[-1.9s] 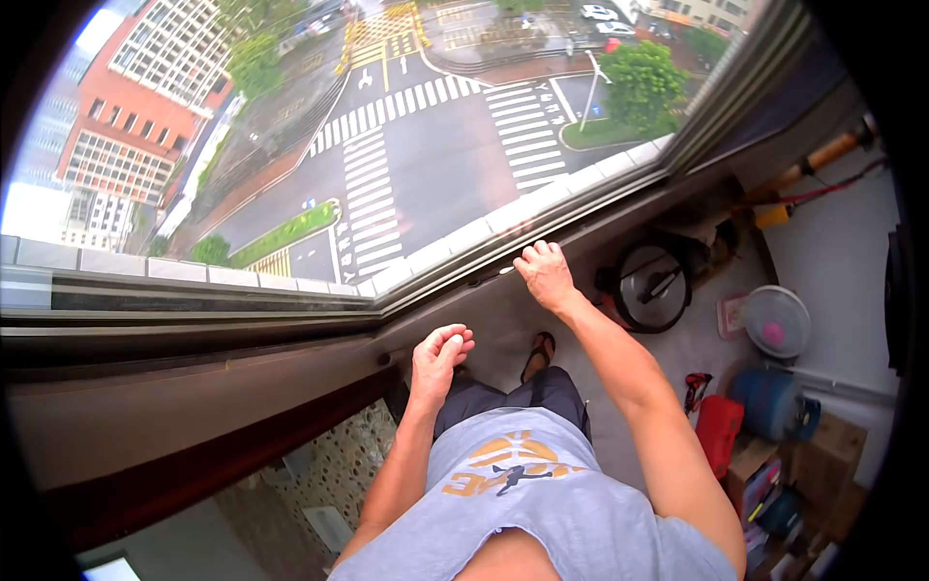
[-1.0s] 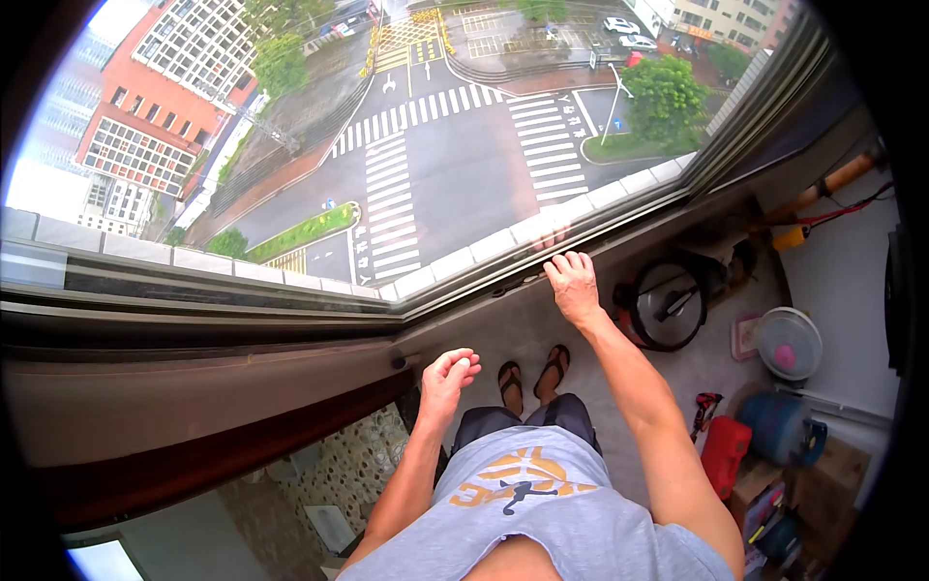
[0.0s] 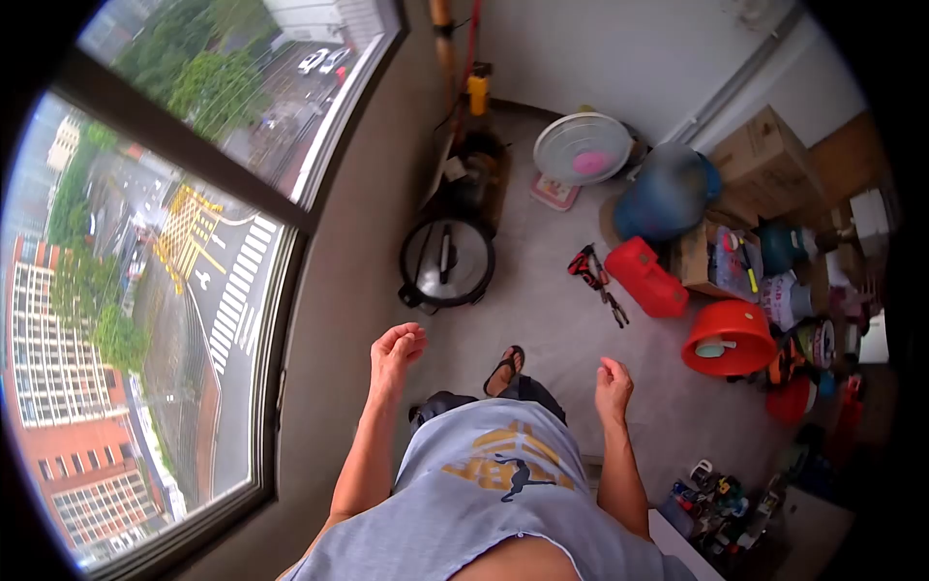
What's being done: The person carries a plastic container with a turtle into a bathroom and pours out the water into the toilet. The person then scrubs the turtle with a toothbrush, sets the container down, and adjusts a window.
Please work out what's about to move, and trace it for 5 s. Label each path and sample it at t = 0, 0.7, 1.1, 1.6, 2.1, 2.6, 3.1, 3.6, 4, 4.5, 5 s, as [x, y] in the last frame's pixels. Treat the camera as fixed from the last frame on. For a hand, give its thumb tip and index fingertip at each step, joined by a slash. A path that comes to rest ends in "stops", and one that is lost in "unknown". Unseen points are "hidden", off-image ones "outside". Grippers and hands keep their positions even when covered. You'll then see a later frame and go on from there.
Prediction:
left hand: [410, 335]/[417, 328] [518, 142]/[523, 142] [507, 89]/[511, 91] [525, 82]/[528, 86] [497, 103]/[500, 104] [505, 117]/[510, 121] [523, 115]/[527, 119] [539, 112]/[543, 116] [533, 126]/[534, 130] [493, 211]/[504, 210] [420, 319]/[420, 308]
right hand: [603, 367]/[605, 358] [651, 214]/[649, 209] [644, 126]/[642, 122] [618, 94]/[615, 89] [627, 118]/[625, 113] [630, 121]/[627, 116] [641, 135]/[638, 131] [644, 141]/[641, 139] [624, 143]/[621, 140] [583, 183]/[574, 177] [534, 221]/[531, 245]

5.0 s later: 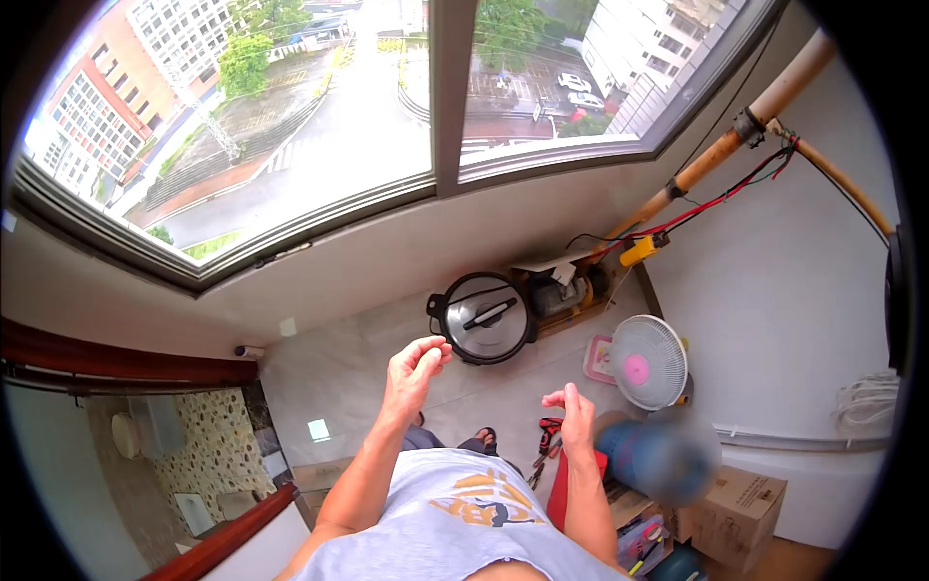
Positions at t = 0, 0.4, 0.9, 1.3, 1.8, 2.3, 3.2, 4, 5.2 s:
left hand: [435, 350]/[443, 343] [357, 312]/[373, 322] [370, 288]/[381, 319] [334, 277]/[358, 293] [297, 306]/[328, 310] [178, 373]/[198, 381] [114, 349]/[127, 350] [121, 353]/[130, 348] [130, 332]/[147, 346]
right hand: [569, 384]/[548, 393] [368, 333]/[375, 297] [349, 308]/[357, 252] [358, 307]/[345, 282] [325, 332]/[316, 321] [231, 352]/[219, 338] [141, 363]/[150, 356] [171, 330]/[171, 322] [128, 344]/[136, 348]

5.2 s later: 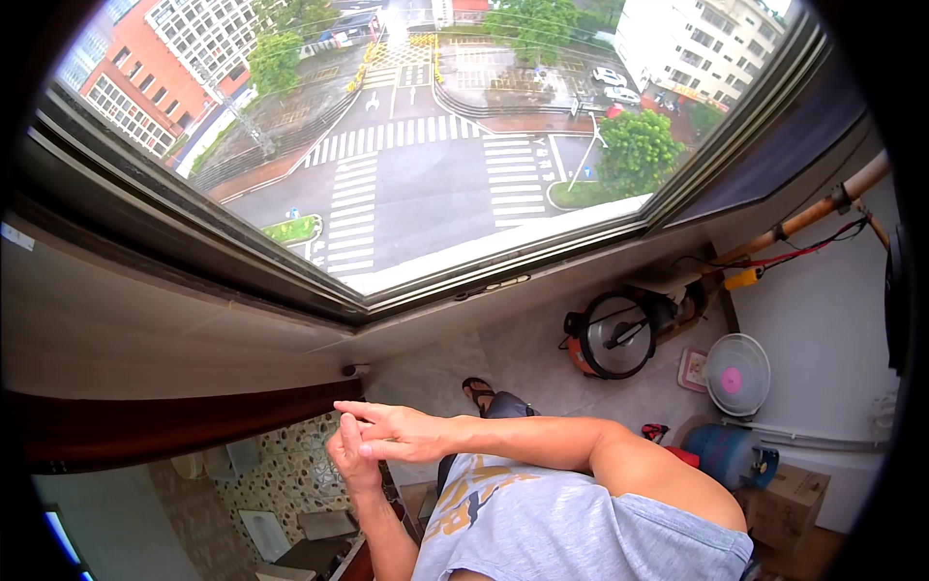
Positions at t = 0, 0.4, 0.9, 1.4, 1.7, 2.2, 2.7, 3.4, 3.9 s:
left hand: [339, 420]/[370, 433] [341, 424]/[367, 438] [304, 461]/[320, 457] [305, 468]/[321, 461] [300, 472]/[320, 463] [300, 457]/[320, 448] [308, 449]/[325, 435] [325, 508]/[333, 497] [383, 570]/[385, 558]
right hand: [366, 450]/[356, 443] [386, 391]/[373, 385] [453, 350]/[448, 345] [434, 351]/[426, 341] [431, 350]/[421, 340] [430, 340]/[420, 328] [431, 340]/[421, 324] [370, 411]/[359, 401] [347, 492]/[337, 487]

